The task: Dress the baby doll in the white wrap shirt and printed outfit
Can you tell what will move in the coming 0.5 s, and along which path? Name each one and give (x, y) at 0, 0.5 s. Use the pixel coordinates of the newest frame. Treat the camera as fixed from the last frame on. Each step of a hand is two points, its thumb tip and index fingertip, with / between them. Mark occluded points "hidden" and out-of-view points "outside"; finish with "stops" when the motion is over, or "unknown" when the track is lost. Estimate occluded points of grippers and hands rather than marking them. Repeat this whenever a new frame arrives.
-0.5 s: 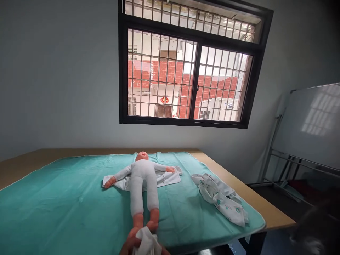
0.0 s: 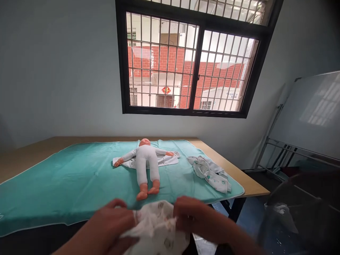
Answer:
white pants with olive print: (154, 227) (138, 211)
left hand: (137, 237)/(134, 241) (128, 197)/(122, 192)
right hand: (173, 230)/(176, 232) (161, 197)/(168, 197)

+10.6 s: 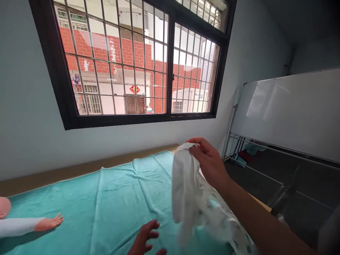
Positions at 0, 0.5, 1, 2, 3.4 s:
white pants with teal print: (194, 195) (181, 214) (169, 233) (185, 181) (185, 181)
white wrap shirt with teal print: hidden (233, 254) (239, 203) (121, 221) hidden
right hand: (188, 145)/(184, 144) (230, 230)/(235, 219) (243, 178)/(241, 173) (138, 202)/(131, 199) unknown

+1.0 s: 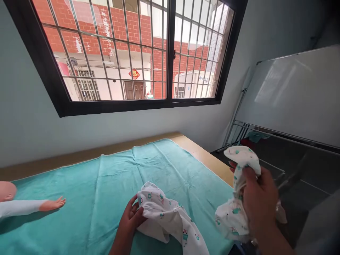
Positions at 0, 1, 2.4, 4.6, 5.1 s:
white pants with teal print: (166, 216) (178, 173) stops
white wrap shirt with teal print: (239, 195) (105, 215) hidden hidden hidden
left hand: (144, 205)/(137, 193) (61, 218)/(72, 189) unknown
right hand: (247, 169)/(245, 164) (127, 193)/(120, 190) unknown

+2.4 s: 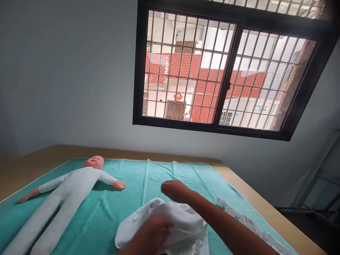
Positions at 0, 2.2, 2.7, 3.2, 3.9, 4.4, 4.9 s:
white wrap shirt with teal print: hidden hidden hidden (161, 209) (160, 201) (159, 203) (159, 206)

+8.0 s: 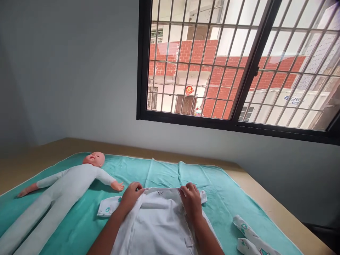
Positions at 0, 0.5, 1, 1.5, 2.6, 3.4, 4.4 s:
left hand: (143, 188)/(142, 191) (141, 186)/(141, 188) (156, 195)/(158, 193) (156, 200)/(160, 190) (160, 205)/(161, 196) (160, 221)/(163, 201) (182, 240)/(180, 217)
right hand: (181, 189)/(180, 192) (184, 187)/(181, 186) (170, 199)/(164, 193) (175, 194)/(171, 192) (179, 195)/(176, 189) (162, 214)/(161, 201) (203, 219)/(205, 218)

